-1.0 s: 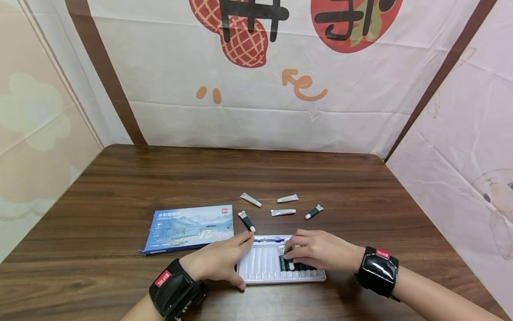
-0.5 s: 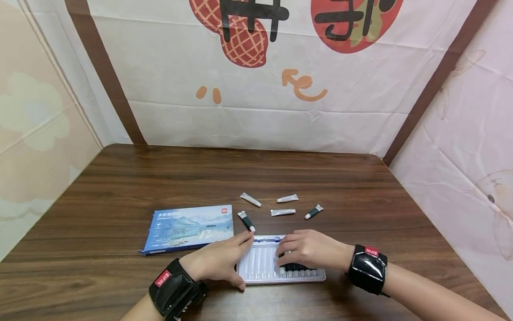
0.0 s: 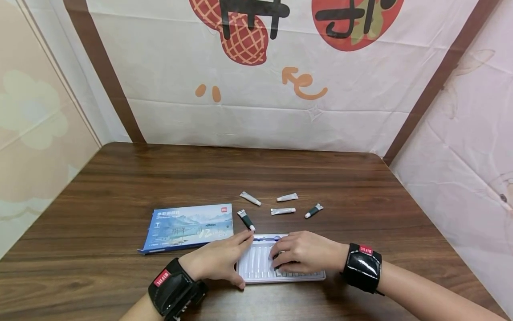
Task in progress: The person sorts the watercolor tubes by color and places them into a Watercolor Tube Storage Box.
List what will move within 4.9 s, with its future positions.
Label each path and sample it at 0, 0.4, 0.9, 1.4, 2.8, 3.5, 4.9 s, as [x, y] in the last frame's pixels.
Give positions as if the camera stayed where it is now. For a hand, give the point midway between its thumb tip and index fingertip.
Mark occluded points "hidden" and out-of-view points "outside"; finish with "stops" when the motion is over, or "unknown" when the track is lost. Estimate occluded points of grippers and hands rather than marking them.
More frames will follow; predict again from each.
dark green paint tube: [314, 210] [314, 210] [314, 210] [314, 213] [273, 253] [272, 264] [271, 265]
right hand: [266, 268] [265, 270] [268, 259] [303, 214] [262, 252] [261, 260] [259, 265]

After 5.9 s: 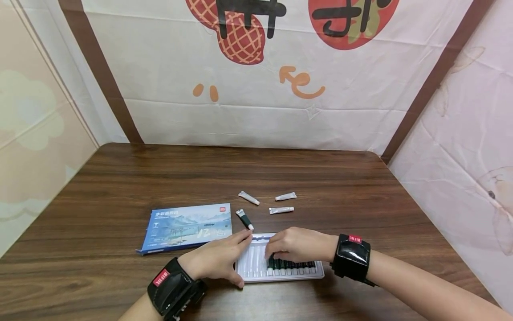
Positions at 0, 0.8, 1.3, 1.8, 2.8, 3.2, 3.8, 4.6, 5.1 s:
dark green paint tube: [244, 218] [244, 218] [244, 218] [244, 218] [244, 218] [244, 218] [247, 218] [264, 225] [265, 249]
right hand: [260, 260] [259, 261] [254, 257] [256, 249] [257, 257] [247, 221] [234, 220] [251, 223] [251, 241]

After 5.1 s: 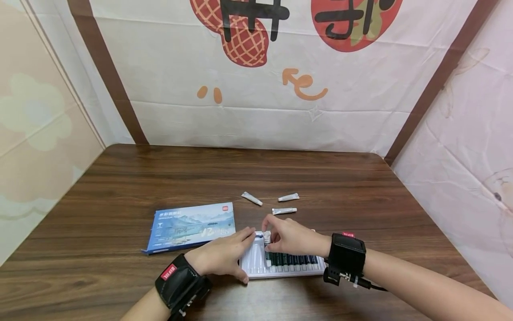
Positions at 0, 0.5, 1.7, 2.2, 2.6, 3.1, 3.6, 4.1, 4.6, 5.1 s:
right hand: [254, 241] [257, 240] [256, 247] [256, 252] [258, 254] [257, 246] [260, 245] [277, 205] [262, 219] [260, 236]

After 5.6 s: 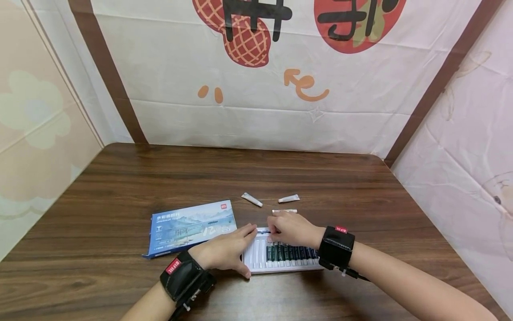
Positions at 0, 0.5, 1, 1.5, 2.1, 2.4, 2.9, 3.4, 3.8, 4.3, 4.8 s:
white paint tube: [289, 199] [289, 199] [289, 199] [289, 200] [271, 234] [266, 250] stops
right hand: [261, 237] [266, 219] [278, 200] [278, 200] [258, 230] [251, 244] [248, 243] [250, 248] [249, 246] [253, 247] [253, 241]

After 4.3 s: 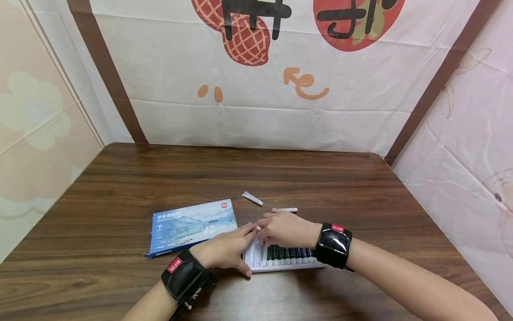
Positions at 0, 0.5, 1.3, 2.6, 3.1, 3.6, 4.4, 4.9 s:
right hand: [253, 245] [253, 240] [254, 234] [258, 243] [262, 243] [266, 241] [253, 248] [263, 223]

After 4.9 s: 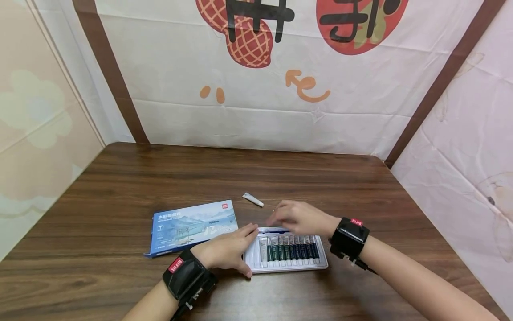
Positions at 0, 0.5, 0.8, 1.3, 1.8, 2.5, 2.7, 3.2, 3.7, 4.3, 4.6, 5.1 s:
white paint tube: [286, 209] [286, 207] [287, 208] [280, 213] [265, 234] [261, 251] stops
right hand: [264, 224] [279, 214] [280, 208] [271, 213] [257, 237] [253, 253] [250, 256] [256, 254] [256, 254] [257, 250] [250, 213] [240, 202]

